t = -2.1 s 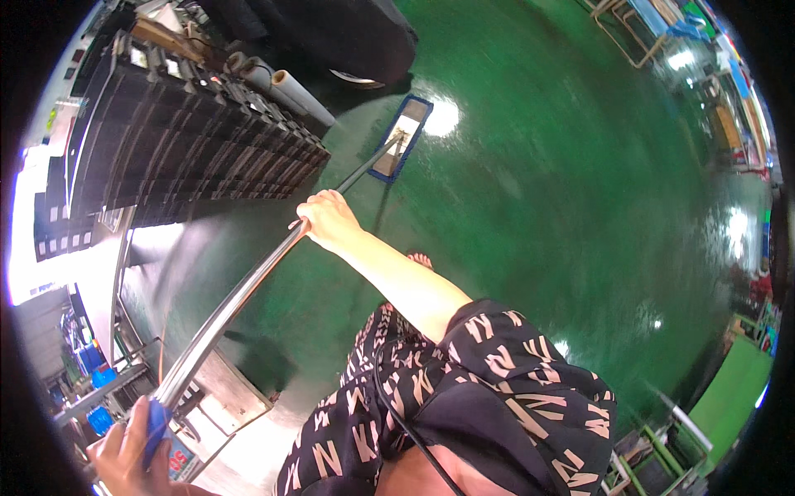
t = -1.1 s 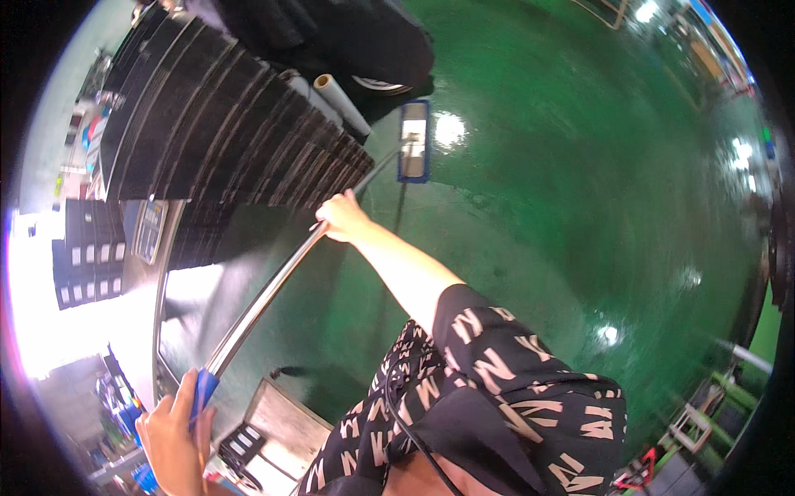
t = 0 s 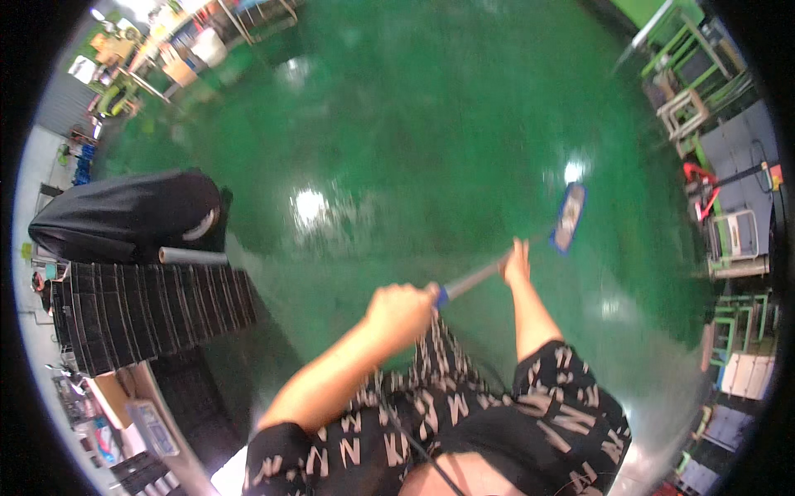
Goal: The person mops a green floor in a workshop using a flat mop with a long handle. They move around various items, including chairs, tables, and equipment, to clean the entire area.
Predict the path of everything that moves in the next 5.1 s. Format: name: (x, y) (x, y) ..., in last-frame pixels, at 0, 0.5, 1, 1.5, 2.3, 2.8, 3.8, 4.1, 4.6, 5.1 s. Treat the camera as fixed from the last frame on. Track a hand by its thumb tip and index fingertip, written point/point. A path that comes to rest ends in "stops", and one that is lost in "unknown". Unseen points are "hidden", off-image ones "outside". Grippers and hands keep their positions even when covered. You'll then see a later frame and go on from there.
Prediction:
flat mop with long metal handle: (492, 269) (283, 390) (209, 430) (338, 449) (554, 376) outside outside (221, 492) outside (239, 462)
left hand: (428, 313)/(429, 294) (215, 459)/(207, 439) outside outside (509, 428)/(516, 409) outside outside outside outside outside
right hand: (497, 264)/(514, 240) (300, 366)/(304, 346) (225, 409)/(225, 401) (310, 466)/(315, 463) (542, 368)/(561, 343) (313, 491)/(297, 489) outside (227, 465)/(229, 460) (244, 486)/(246, 481) (265, 423)/(262, 420)

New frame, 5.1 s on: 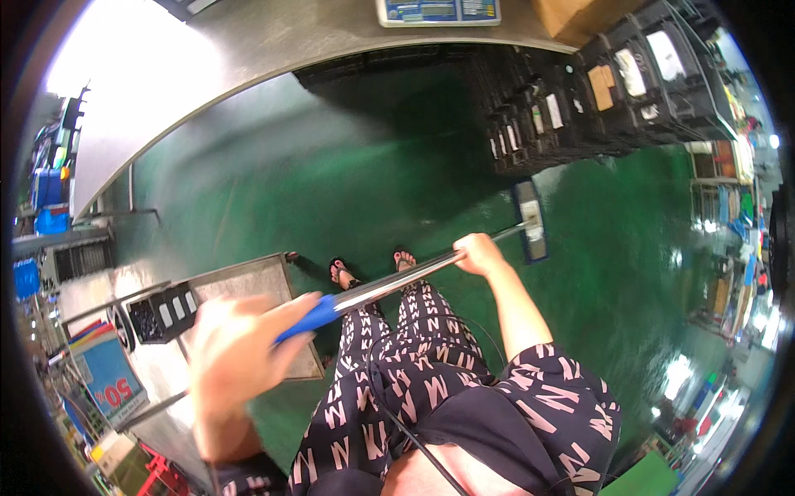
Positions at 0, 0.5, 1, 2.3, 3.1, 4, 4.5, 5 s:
flat mop with long metal handle: (441, 262) (352, 288) (250, 235) (130, 313) (143, 275) (140, 262) (171, 213) (200, 186)
left hand: (305, 339)/(312, 300) (197, 387)/(190, 355) (144, 415)/(113, 373) (121, 425)/(103, 403) (137, 388)/(128, 371) (156, 342)/(144, 335) (180, 279)/(174, 272) (202, 248)/(193, 243)
right hand: (456, 258)/(464, 258) (377, 265)/(387, 272) (281, 207)/(290, 206) (157, 288)/(160, 281) (176, 246)/(178, 243) (155, 231)/(156, 225) (186, 184)/(186, 178) (217, 161)/(207, 150)

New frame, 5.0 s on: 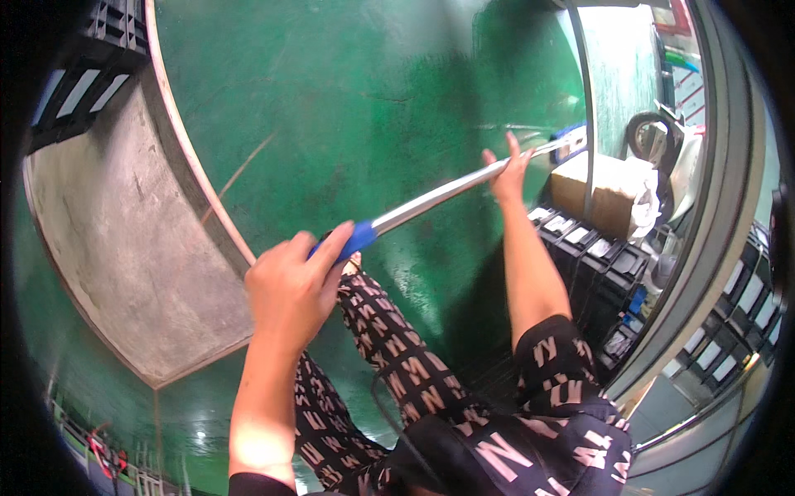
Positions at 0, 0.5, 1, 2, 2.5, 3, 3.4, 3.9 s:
flat mop with long metal handle: (478, 177) (438, 110) (430, 46) hidden hidden hidden hidden (495, 90)
left hand: (338, 264)/(350, 225) (270, 313)/(254, 272) (385, 270)/(357, 233) unknown
right hand: (483, 152)/(510, 133) (430, 90)/(458, 47) (442, 35)/(430, 24) outside (46, 335)/(50, 322) unknown

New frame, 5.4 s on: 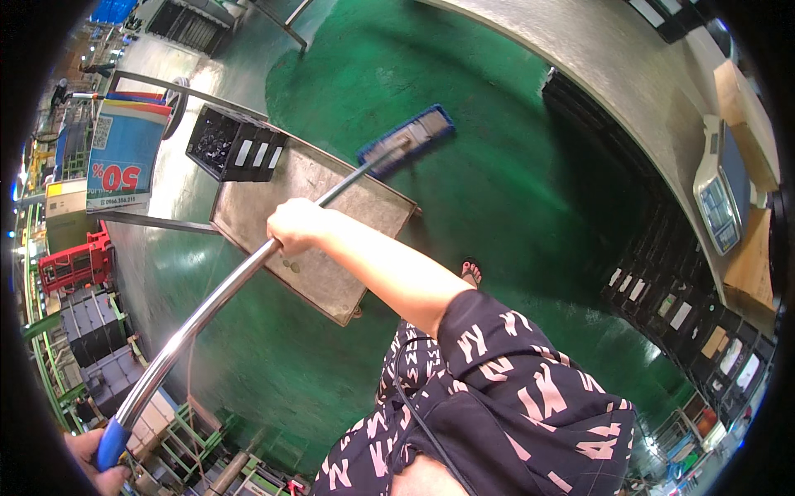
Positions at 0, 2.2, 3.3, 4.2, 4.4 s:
flat mop with long metal handle: (263, 253) (445, 281) (349, 119) (480, 377) (492, 395)
right hand: (287, 248)/(289, 243) (430, 263)/(436, 263) (353, 118)/(363, 114) (480, 321)/(483, 321) (485, 350)/(489, 351)

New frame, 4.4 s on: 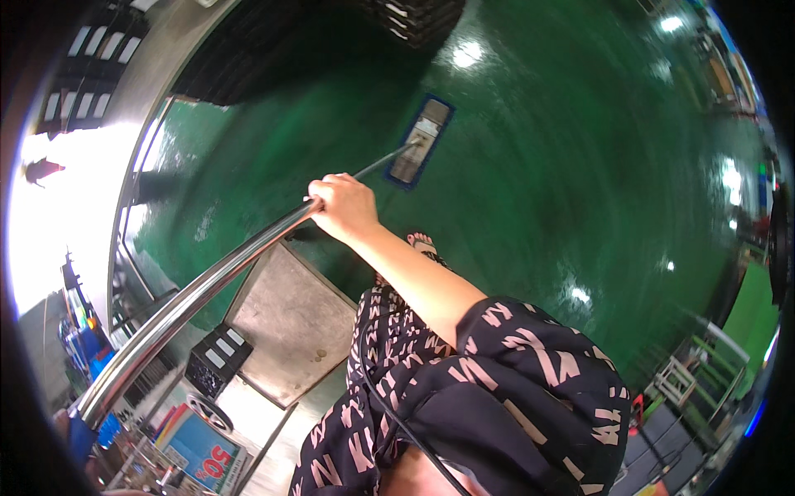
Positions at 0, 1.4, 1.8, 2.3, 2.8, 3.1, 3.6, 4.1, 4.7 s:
flat mop with long metal handle: (301, 213) (351, 425) (430, 434) (414, 473) (367, 470) (420, 480) outside outside outside
left hand: (141, 451)/(115, 416) outside unknown
right hand: (316, 202)/(317, 197) (331, 387)/(329, 383) (438, 424)/(440, 421) (409, 422)/(411, 425) (351, 415)/(353, 411) (408, 436)/(409, 432) (478, 459)/(480, 458) (425, 463)/(428, 462) (335, 475)/(333, 473)

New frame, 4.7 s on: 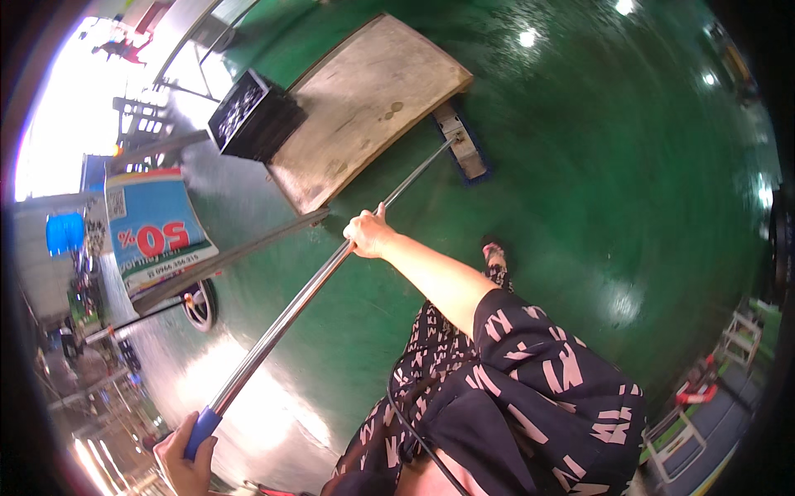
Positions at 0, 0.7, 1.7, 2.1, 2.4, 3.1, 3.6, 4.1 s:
flat mop with long metal handle: (340, 254) (434, 319) (434, 258) (442, 251) (428, 244) (414, 283) (430, 303) (385, 339)
left hand: (212, 442)/(192, 414) (438, 440)/(426, 433) (461, 344)/(450, 333) (447, 324)/(437, 312) (443, 315)/(433, 305) (479, 355)/(469, 353) (498, 441)/(493, 441) outside
right hand: (356, 246)/(355, 241) (433, 309)/(421, 297) (428, 241)/(432, 239) (441, 203)/(446, 204) (421, 199)/(423, 196) (404, 285)/(404, 282) (444, 353)/(446, 351) (371, 375)/(380, 366)

